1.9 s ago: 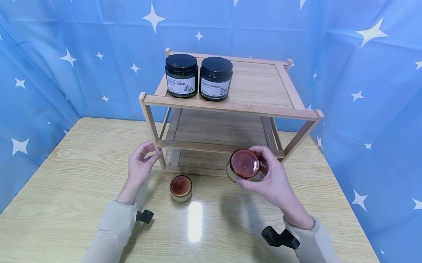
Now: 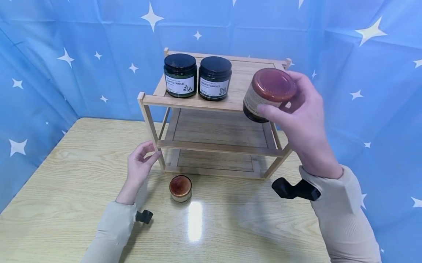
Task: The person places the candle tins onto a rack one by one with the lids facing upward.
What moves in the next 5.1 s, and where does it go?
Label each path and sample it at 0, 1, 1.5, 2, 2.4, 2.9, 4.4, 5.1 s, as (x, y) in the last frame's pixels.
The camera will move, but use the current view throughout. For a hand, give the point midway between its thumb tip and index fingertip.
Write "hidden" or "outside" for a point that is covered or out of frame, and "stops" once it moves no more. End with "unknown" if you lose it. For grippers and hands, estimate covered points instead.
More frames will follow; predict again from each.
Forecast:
amber candle jar with black lid: (268, 95) (266, 77) (266, 72) (263, 73) (253, 77) (247, 82) stops
right hand: (270, 91) (270, 70) (272, 67) (265, 65) (253, 66) (247, 71) (262, 96) (254, 137)

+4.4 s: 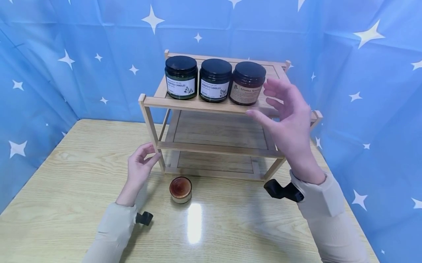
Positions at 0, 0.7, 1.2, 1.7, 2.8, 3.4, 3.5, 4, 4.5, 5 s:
right hand: (263, 97) (255, 138) (236, 160) (221, 171) (194, 190) (189, 188) (189, 188) stops

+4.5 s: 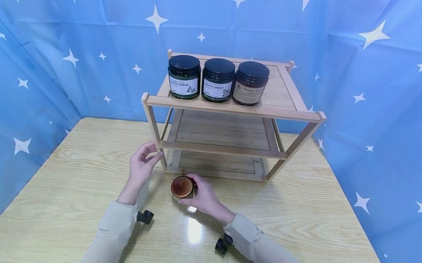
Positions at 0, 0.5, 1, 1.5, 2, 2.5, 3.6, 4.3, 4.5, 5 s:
amber candle jar with black lid: (183, 188) (183, 188) (187, 187) (194, 184) (201, 180) (213, 175) (243, 166) (262, 157) (267, 155) (283, 145)
right hand: (187, 190) (188, 189) (191, 188) (197, 185) (205, 181) (216, 177) (247, 166) (267, 158) (271, 155) (286, 145)

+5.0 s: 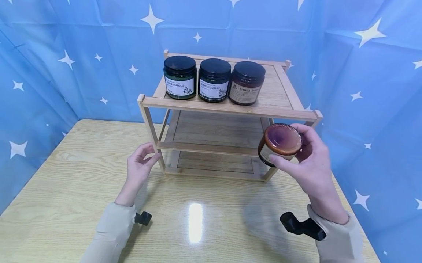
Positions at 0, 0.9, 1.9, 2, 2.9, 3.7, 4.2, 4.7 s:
amber candle jar with black lid: (280, 145) (313, 108) (319, 88) (321, 86) (305, 82) (288, 85) (283, 86) (282, 87)
right hand: (283, 144) (314, 101) (325, 83) (325, 83) (310, 74) (289, 79) (284, 79) (284, 79)

